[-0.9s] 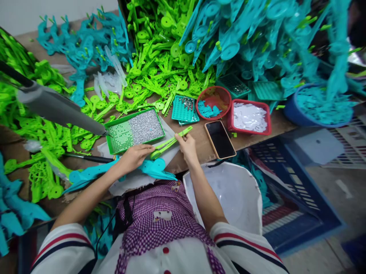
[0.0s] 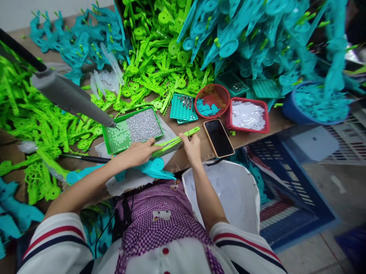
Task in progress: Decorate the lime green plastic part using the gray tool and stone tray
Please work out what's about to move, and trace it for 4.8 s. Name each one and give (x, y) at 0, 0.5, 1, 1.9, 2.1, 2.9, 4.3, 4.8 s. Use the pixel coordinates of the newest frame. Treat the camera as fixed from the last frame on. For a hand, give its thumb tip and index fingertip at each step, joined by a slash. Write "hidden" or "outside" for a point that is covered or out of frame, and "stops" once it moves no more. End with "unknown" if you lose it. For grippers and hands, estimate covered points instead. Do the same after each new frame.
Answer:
left hand: (151, 151)/(162, 148) (154, 151)/(161, 147) (151, 151)/(161, 145) (154, 148)/(161, 145) (155, 148)/(162, 145) (154, 147)/(161, 144) (155, 144)/(160, 141) (157, 148)/(163, 144)
right hand: (179, 133)/(184, 137) (183, 135)/(180, 132) (165, 143)/(163, 140) (166, 142)/(164, 139) (166, 142)/(165, 139) (166, 141)/(165, 139) (168, 139)/(168, 140) (170, 141)/(171, 143)

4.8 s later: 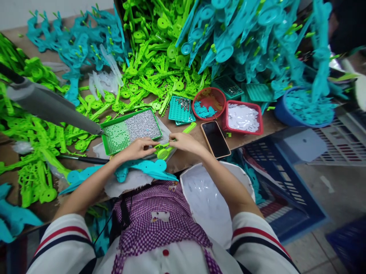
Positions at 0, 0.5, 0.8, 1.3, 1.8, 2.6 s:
right hand: (169, 142)/(170, 144) (172, 145)/(171, 147) (185, 134)/(179, 130) (175, 152)/(170, 146) (167, 155)/(162, 149) (175, 151)/(169, 143)

